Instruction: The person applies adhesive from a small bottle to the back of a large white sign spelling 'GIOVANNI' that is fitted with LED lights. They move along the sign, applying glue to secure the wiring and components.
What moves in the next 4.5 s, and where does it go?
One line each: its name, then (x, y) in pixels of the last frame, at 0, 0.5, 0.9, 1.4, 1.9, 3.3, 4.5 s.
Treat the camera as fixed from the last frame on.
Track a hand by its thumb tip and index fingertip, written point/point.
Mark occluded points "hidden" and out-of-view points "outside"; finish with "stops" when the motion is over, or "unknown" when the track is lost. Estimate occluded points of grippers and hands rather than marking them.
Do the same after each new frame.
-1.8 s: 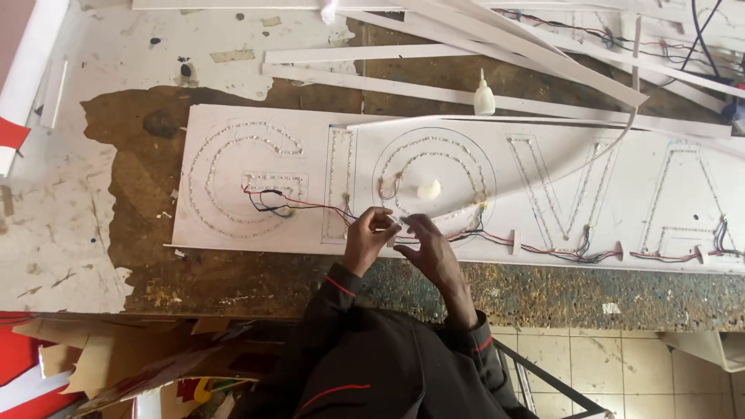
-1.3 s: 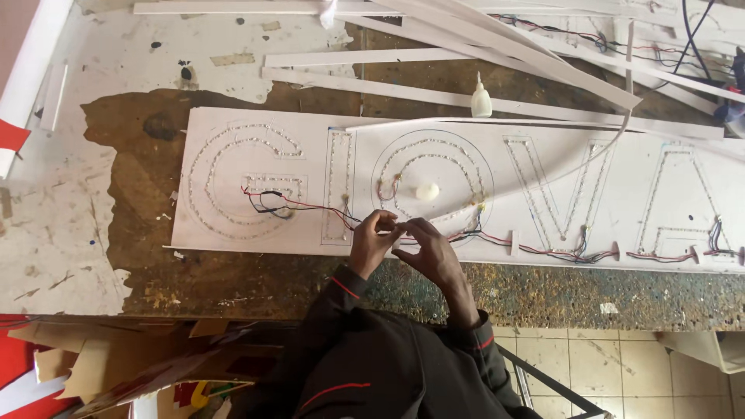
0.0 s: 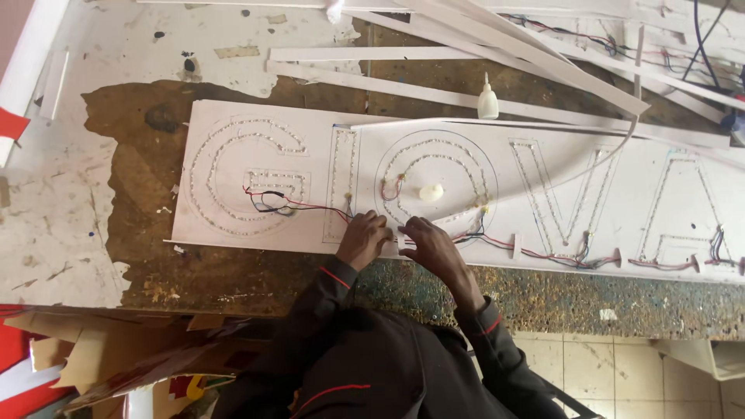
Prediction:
right hand: (401, 256)/(399, 235) (402, 245)/(401, 237) (398, 248)/(399, 234) (400, 246)/(398, 236) (400, 244)/(397, 240) (405, 238)/(399, 243) (410, 244)/(398, 234)

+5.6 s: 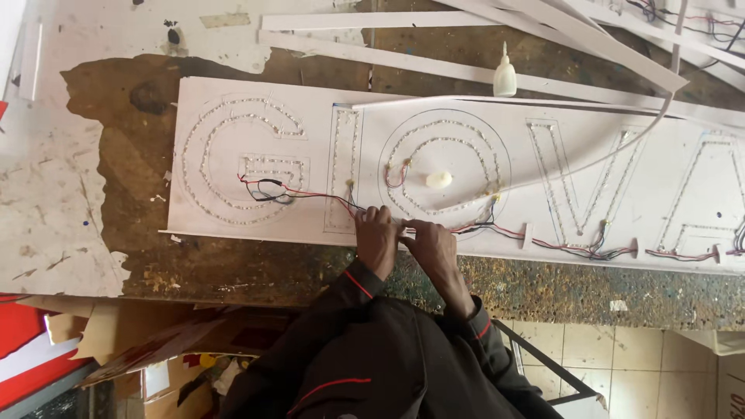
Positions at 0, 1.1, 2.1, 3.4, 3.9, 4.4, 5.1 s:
red and black wires: (405, 232) (406, 233) (405, 231) (468, 235) (471, 238) (453, 237) (460, 235)
left hand: (399, 232)/(401, 227) (403, 235)/(400, 232) (403, 228)/(400, 226) (462, 230)/(457, 238) (459, 232)/(457, 238) (430, 243)/(430, 238) (446, 235)/(441, 240)
right hand: (402, 242)/(401, 228) (404, 238)/(403, 225) (404, 236)/(400, 224) (481, 235)/(480, 236) stops

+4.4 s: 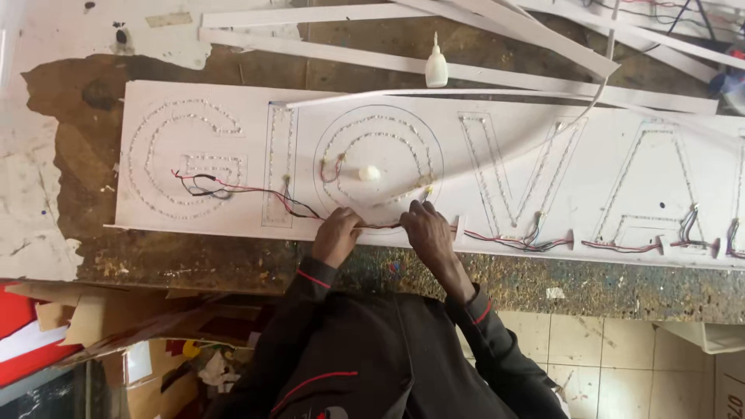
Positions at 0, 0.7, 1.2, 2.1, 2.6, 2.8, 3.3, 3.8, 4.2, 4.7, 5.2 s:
small white glue bottle: (369, 173) (369, 173) (369, 173) (369, 173) (369, 173) (369, 173) (404, 189) (444, 227) (467, 225) (432, 234) (411, 238)
red and black wires: (382, 226) (389, 225) stops
left hand: (361, 232)/(361, 227) (376, 224)/(373, 230) (376, 224)/(379, 227) (382, 222)/(382, 226) (383, 225)/(386, 229) (379, 230)/(385, 233) (378, 227)/(379, 231) stops
right hand: (403, 224)/(403, 228) (407, 226)/(407, 231) (401, 229)/(403, 232) (395, 224)/(403, 227) (396, 227)/(401, 229) (384, 210)/(394, 215) (379, 203)/(397, 193) (439, 225)/(445, 224) (469, 220)/(464, 219) (422, 230)/(432, 230) (396, 239)/(411, 234)

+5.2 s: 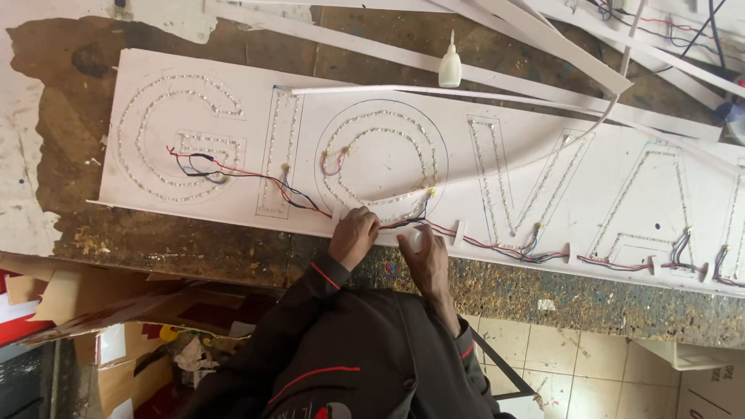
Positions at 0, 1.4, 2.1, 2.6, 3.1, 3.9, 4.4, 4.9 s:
small white glue bottle: (411, 239) (412, 228) (415, 232) (418, 231) (464, 200) (459, 197) stops
left hand: (377, 227)/(374, 229) (377, 224)/(372, 235) (377, 226)/(370, 237) (376, 228)/(368, 238) (373, 240)/(371, 237) (384, 250)/(370, 238) (390, 258)/(377, 233) (382, 250)/(381, 229)
right hand: (397, 238)/(412, 234) (400, 229)/(411, 230) (402, 233)/(412, 231) (403, 230)/(417, 224) (452, 200)/(469, 192) (395, 223)/(400, 221) stops

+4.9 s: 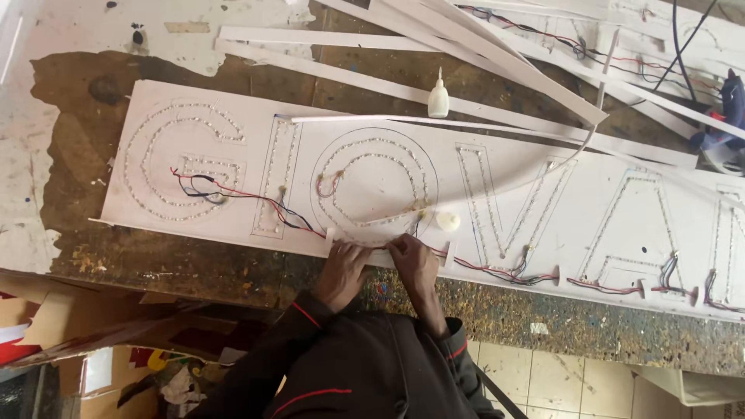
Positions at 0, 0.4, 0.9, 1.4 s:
left hand: (372, 272)/(371, 251) (367, 257)/(368, 250) stops

